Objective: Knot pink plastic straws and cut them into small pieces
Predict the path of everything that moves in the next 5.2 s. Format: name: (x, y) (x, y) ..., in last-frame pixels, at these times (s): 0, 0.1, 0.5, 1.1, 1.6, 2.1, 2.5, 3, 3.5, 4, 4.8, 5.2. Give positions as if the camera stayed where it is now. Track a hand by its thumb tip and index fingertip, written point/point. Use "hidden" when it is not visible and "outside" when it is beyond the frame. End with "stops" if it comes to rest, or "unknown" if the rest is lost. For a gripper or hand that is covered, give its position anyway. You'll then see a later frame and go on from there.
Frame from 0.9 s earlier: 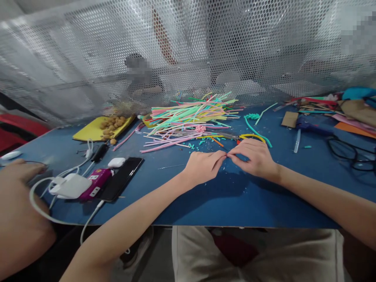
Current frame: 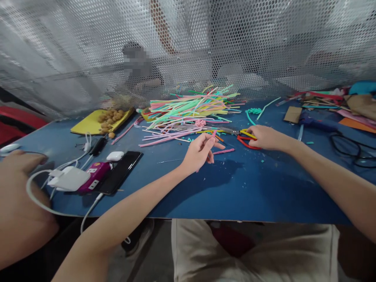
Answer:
red and yellow scissors: (237, 133) (238, 134) (240, 127) (229, 150) (230, 151) (230, 152) (231, 153) (231, 154) (231, 151) (247, 128) stops
short pink straw piece: (211, 139) (212, 139) (208, 135) (210, 139) (212, 141) (212, 140) (213, 141) (213, 143) (211, 146) (189, 121) (198, 130) (197, 126)
left hand: (216, 139)/(216, 143) (216, 139)/(216, 143) (209, 136)/(211, 140) (212, 140)/(214, 147) (214, 142)/(216, 149) (213, 143)/(216, 149) (213, 143)/(216, 149) (215, 147)/(217, 152) (214, 145)/(216, 150) (191, 121)/(196, 122) (201, 133)/(199, 133) (201, 131)/(199, 132)
right hand: (250, 142)/(248, 135) (251, 143)/(250, 137) (237, 139)/(246, 141) (226, 165)/(240, 160) (227, 166)/(240, 161) (228, 166)/(242, 160) (228, 165)/(240, 162) (231, 166)/(242, 162) (232, 161)/(244, 161) (238, 138)/(246, 142) (236, 140)/(243, 143) (237, 139)/(243, 142)

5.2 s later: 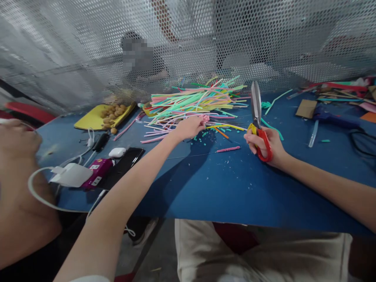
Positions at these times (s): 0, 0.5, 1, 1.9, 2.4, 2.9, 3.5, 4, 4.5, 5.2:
red and yellow scissors: (257, 123) (255, 122) (256, 125) (257, 126) (265, 120) (267, 121) (255, 125) (250, 130) (262, 120) (261, 122)
short pink straw piece: (199, 121) (198, 114) (222, 136) (225, 141) (213, 143) hidden hidden (210, 134) (213, 138) (215, 142)
short pink straw piece: (229, 149) (229, 149) (229, 149) (229, 149) (229, 149) (223, 137) (204, 118) (227, 127) (232, 130) (236, 134)
left hand: (204, 127)/(202, 128) (205, 119)/(202, 117) (224, 140)/(221, 128) (232, 143)/(230, 134) (217, 152)/(213, 148) (210, 141)/(210, 140) (198, 124)/(197, 128) (213, 135)/(214, 134) (214, 139)/(217, 136) (215, 142)/(220, 139)
right hand: (244, 136)/(250, 140) (241, 138)/(246, 135) (239, 142)/(246, 137) (238, 144)/(246, 138) (246, 135)/(254, 132) (248, 132)/(257, 131) (238, 141)/(247, 136) (236, 145)/(244, 139) (245, 134)/(253, 132) (244, 136)/(253, 133)

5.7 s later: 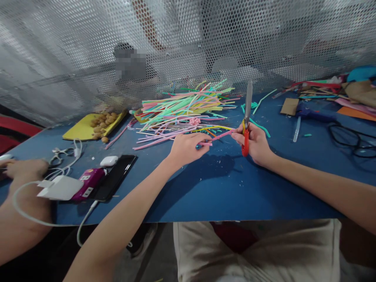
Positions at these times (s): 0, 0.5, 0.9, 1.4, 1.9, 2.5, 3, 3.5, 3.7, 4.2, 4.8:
red and yellow scissors: (246, 122) (244, 123) (241, 122) (242, 120) (238, 127) stops
short pink straw piece: (206, 144) (204, 143) (196, 136) (195, 136) (202, 142) (214, 148) (216, 152) (212, 147) (209, 145) (212, 145) (210, 149)
short pink straw piece: (223, 136) (221, 133) (213, 128) (215, 124) (221, 135) (220, 143) (222, 145) (222, 141) (222, 138) (224, 140) (225, 127)
left hand: (206, 144)/(210, 141) (204, 142)/(208, 139) (198, 135)/(199, 134) (198, 134)/(201, 131) (204, 140)/(207, 139) (215, 147)/(215, 145) (216, 148)/(217, 147) (215, 146)/(215, 142) (211, 143)/(211, 142) (215, 145)/(213, 140) (223, 156)/(225, 155)
right hand: (232, 136)/(240, 133) (231, 137)/(239, 133) (234, 134)/(243, 131) (238, 132)/(246, 126) (239, 131)/(235, 121) (228, 147)/(223, 145) (228, 148)/(225, 147) (231, 141)/(228, 139) (234, 136)/(232, 135) (234, 141)/(231, 140) (241, 129)/(239, 129)

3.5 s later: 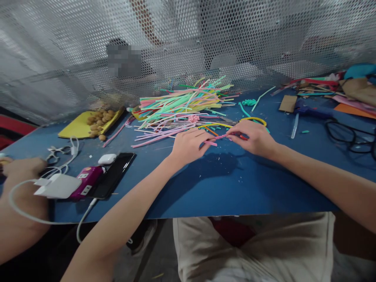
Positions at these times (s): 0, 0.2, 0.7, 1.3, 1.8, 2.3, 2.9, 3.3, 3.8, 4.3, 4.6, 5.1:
red and yellow scissors: (237, 123) (237, 123) (237, 123) (237, 123) (237, 123) (237, 124) (240, 124) (242, 114) (228, 131) (228, 137) (227, 135) (231, 127)
short pink straw piece: (221, 137) (220, 134) (223, 137) (224, 124) (220, 126) (197, 114) (203, 108) (196, 102) (214, 115) (217, 118) (216, 118) (210, 122)
left hand: (213, 142)/(213, 139) (210, 140)/(210, 139) (213, 142)/(212, 137) (222, 153)/(223, 152) (213, 132)/(214, 132) (200, 121)/(205, 118) (203, 116)/(204, 118) (195, 109)/(198, 112) (211, 121)/(212, 122) (213, 125)/(215, 125) (213, 125)/(215, 125) (210, 125)/(212, 124)
right hand: (229, 138)/(227, 136) (233, 133)/(231, 132) (232, 138)/(229, 136) (240, 126)/(237, 126) (237, 126)/(231, 121) (245, 132)/(245, 124) (248, 131)/(255, 129) (233, 129)/(248, 127) (223, 147)/(233, 145) (220, 150)/(234, 149) (220, 151)/(234, 149) (223, 137)/(237, 143)

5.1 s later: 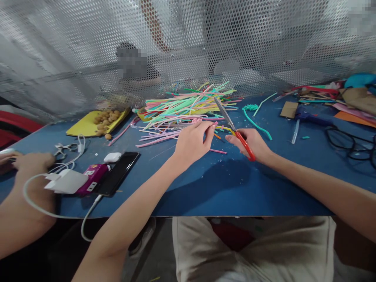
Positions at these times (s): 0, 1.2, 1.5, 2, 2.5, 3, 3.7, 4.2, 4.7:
red and yellow scissors: (234, 130) (246, 124) stops
short pink straw piece: (214, 125) (221, 138) (223, 139) (222, 141) (223, 144) (223, 140) stops
knotted pink straw: (197, 121) (197, 121) (197, 121) (197, 121) (197, 121) (197, 121) (197, 121) (199, 122) (197, 112)
left hand: (214, 128)/(215, 127) (220, 140)/(217, 136) (220, 141)/(219, 138) (218, 145)/(218, 144) (218, 147)/(220, 145) (215, 144)/(217, 142) (182, 126)/(181, 122) (183, 124)/(182, 124) (181, 119)/(181, 120)
right hand: (225, 139)/(239, 146) (229, 141)/(225, 139) (231, 140)/(225, 140) (232, 146)/(224, 139) (232, 145)/(225, 145) (233, 141)/(229, 140) stops

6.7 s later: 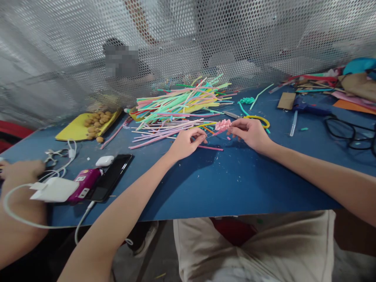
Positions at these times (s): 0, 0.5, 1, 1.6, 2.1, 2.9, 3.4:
red and yellow scissors: (241, 118) (241, 118) (241, 118) (240, 119) (237, 121) (227, 127) (226, 128)
short pink straw piece: (220, 133) (220, 133) (219, 134) (213, 126) (208, 122) (203, 117) (209, 119)
knotted pink straw: (223, 125) (210, 112) (193, 118) stops
left hand: (205, 138)/(206, 139) (192, 126)/(194, 126) (213, 140)/(212, 134) (205, 131)/(205, 130) (201, 128)/(200, 129) (197, 124)/(198, 121) (202, 128)/(206, 121)
right hand: (229, 130)/(229, 129) (229, 131)/(230, 131) (227, 132)/(229, 132) (240, 127)/(245, 119) unknown

